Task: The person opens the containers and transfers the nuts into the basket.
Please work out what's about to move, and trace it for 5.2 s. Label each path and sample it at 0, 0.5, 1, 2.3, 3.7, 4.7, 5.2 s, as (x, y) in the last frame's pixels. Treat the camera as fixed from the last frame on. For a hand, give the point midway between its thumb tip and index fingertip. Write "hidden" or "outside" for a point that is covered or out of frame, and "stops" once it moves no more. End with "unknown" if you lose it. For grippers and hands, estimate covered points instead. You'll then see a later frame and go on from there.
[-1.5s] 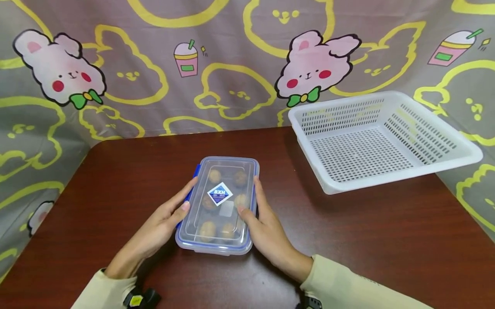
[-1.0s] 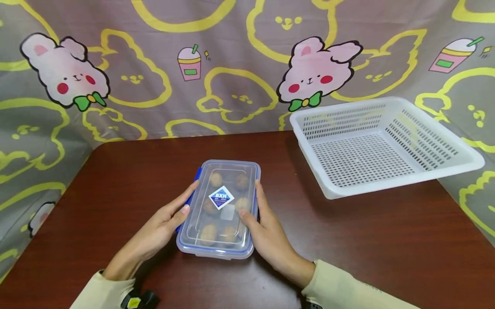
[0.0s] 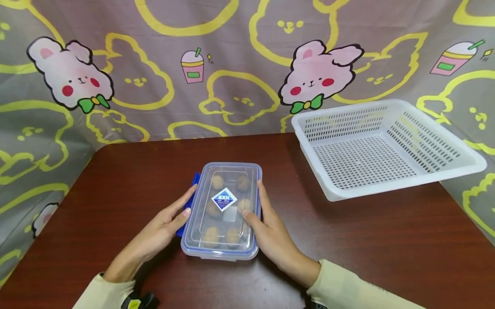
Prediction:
clear plastic lid with blue seal and label: (224, 208) (223, 207) (223, 208) (223, 209) (222, 204) (217, 185) (212, 179)
left hand: (194, 197) (193, 198) (193, 200) (194, 203) (191, 197) (178, 184) (176, 187)
right hand: (252, 194) (250, 195) (252, 196) (254, 196) (257, 191) (252, 177) (251, 176)

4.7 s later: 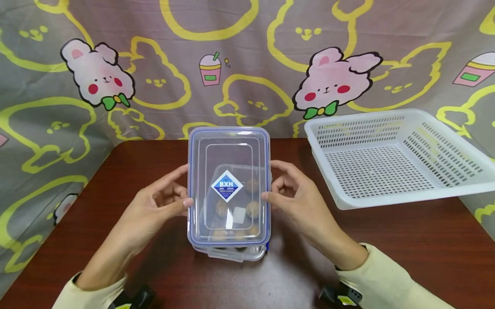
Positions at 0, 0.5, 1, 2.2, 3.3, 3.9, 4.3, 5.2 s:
clear plastic lid with blue seal and label: (229, 186) (225, 180) (219, 177) (188, 206) (140, 215) (143, 216) (143, 220) (145, 219)
left hand: (192, 183) (189, 186) (182, 192) (150, 203) (109, 209) (114, 209) (113, 213) (113, 207)
right hand: (263, 180) (263, 179) (260, 180) (227, 190) (165, 209) (160, 216) (154, 222) (155, 206)

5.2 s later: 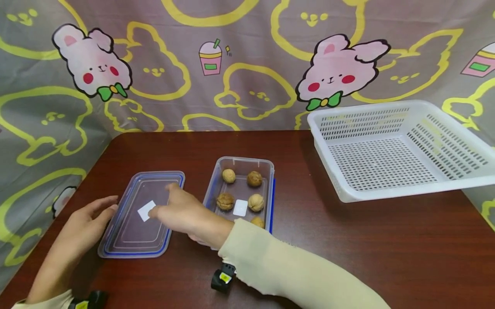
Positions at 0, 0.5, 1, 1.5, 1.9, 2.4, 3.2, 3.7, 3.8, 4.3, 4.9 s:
brown walnut: (225, 202) (225, 202) (225, 202) (225, 202) (225, 202) (224, 201) (222, 202) (222, 200) (224, 198) (239, 185) (288, 150)
left hand: (113, 200) (145, 197) (174, 208) (204, 212) (214, 212) stops
right hand: (156, 200) (171, 197) (196, 198) (215, 195) (217, 195) (219, 199) (217, 200) (218, 198) (220, 196) (234, 186) (285, 149)

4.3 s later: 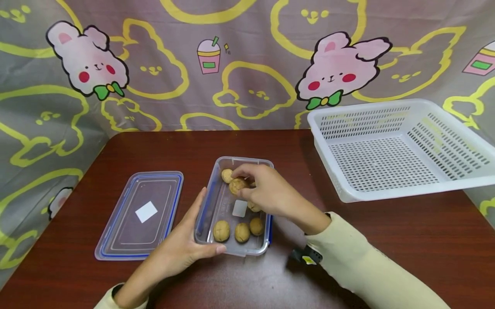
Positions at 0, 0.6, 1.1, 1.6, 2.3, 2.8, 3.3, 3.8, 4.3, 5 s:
brown walnut: (238, 186) (288, 151) (336, 119) (340, 122) (334, 139) (335, 150) stops
right hand: (233, 186) (285, 149) (336, 117) (341, 118) (332, 138) (332, 149) (332, 150) (346, 132) (329, 120) (257, 171)

